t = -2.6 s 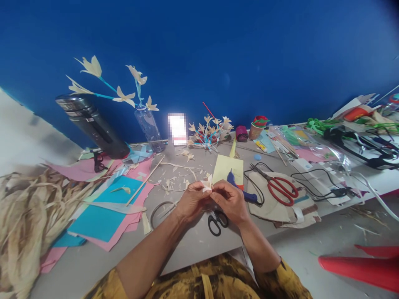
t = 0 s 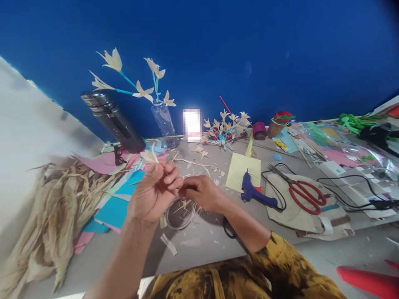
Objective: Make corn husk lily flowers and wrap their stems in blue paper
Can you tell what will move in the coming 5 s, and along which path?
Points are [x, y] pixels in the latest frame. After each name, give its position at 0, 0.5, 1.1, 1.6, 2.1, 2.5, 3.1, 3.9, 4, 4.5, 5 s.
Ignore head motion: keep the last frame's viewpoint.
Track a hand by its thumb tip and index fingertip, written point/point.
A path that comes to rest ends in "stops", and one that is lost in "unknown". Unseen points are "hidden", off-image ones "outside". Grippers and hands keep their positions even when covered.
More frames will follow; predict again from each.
small corn husk lily flower: [152, 156] [91, 153] [127, 159] [183, 170] [195, 174] [196, 174] [193, 178] [191, 176] [191, 176] [196, 176] [196, 176]
left hand: [161, 165]/[157, 166] [117, 161]/[111, 164] [141, 165]/[138, 170] [189, 179]/[185, 181] [201, 183]/[197, 184] [199, 181]/[196, 184] [196, 184]/[195, 186] [196, 183]/[195, 184] [197, 184]/[195, 184] [199, 184]/[195, 187] [200, 184]/[196, 187]
right hand: [182, 195]/[177, 198] [209, 170]/[207, 172] [192, 165]/[187, 167] [198, 172]/[198, 173] [201, 176]/[202, 176] [199, 178]/[199, 179] [202, 181]/[200, 178] [206, 179]/[209, 183] [206, 178]/[208, 183] [203, 182]/[205, 182] [205, 181]/[209, 183]

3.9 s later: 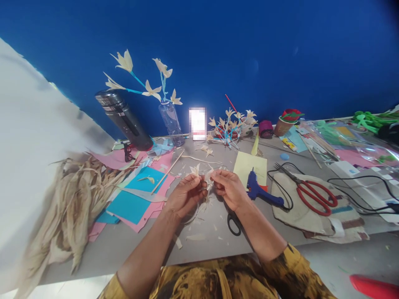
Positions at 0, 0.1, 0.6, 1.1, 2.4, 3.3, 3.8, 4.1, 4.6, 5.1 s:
small corn husk lily flower: [196, 172] [196, 172] [201, 173] [200, 172] [190, 170] [190, 170] [194, 172] [198, 175] [203, 176] [204, 176]
left hand: [201, 179]/[199, 180] [202, 179]/[199, 180] [204, 180]/[200, 183] [205, 180]/[200, 183] [196, 176]/[194, 179] [197, 177]/[194, 179] [198, 178]/[195, 180] [204, 183]/[201, 187] [207, 185]/[205, 188] [207, 185]/[205, 188]
right hand: [210, 175]/[213, 179] [210, 174]/[212, 179] [208, 178]/[209, 178] [210, 177]/[214, 180] [201, 181]/[205, 184] [205, 180]/[207, 178] [207, 184]/[203, 176] [208, 179]/[208, 181] stops

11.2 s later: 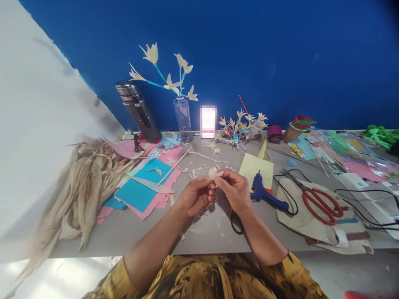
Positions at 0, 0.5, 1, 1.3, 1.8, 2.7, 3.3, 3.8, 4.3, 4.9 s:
right hand: [215, 178]/[217, 181] [217, 177]/[216, 178] [215, 178]/[214, 181] [214, 180]/[211, 182] [216, 177]/[216, 181] [215, 178]/[218, 181] [214, 180]/[218, 183] [215, 182]/[218, 181] [221, 181]/[222, 184] [245, 196]/[242, 197]

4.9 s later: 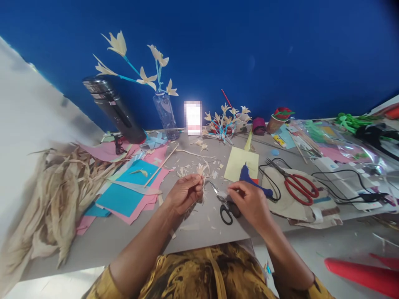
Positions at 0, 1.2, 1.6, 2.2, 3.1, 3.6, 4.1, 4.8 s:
small corn husk lily flower: [201, 170] [208, 167] [221, 163] [221, 164] [221, 165] [221, 164] [218, 162] [205, 168]
blue hot glue gun: [251, 182] [249, 180] [276, 168] [246, 188] [245, 189] [245, 188] [246, 185] [252, 181]
left hand: [203, 178]/[201, 180] [213, 173]/[209, 176] [226, 169]/[221, 171] [222, 172]/[221, 174] [224, 172]/[222, 175] [225, 172]/[222, 175] [222, 168]/[219, 172] [210, 174]/[207, 179]
right hand: [232, 189]/[230, 190] [252, 186]/[247, 177] [273, 179]/[271, 169] [247, 198]/[243, 194] [246, 197]/[244, 196] [245, 197]/[244, 197] [250, 192]/[246, 187] [234, 200]/[234, 197]

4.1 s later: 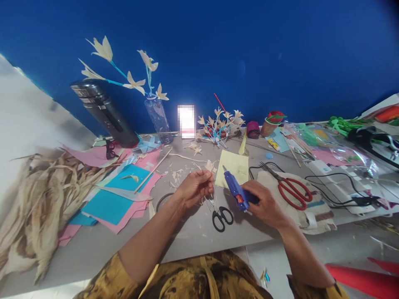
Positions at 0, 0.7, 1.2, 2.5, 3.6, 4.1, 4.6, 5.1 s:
small corn husk lily flower: [209, 167] [196, 173] [199, 180] [199, 184] [207, 190] [206, 187] stops
left hand: [213, 173]/[210, 177] [200, 180]/[198, 184] [204, 188]/[202, 193] [205, 191]/[202, 193] [210, 198]/[205, 200] [204, 194]/[203, 195] [208, 197]/[205, 200] [211, 196]/[207, 198]
right hand: [242, 198]/[238, 192] [226, 206]/[226, 203] [219, 206]/[222, 202] [214, 205]/[212, 187] [214, 200]/[214, 191] [220, 199]/[216, 190] [215, 196]/[215, 199] [219, 188]/[222, 192]

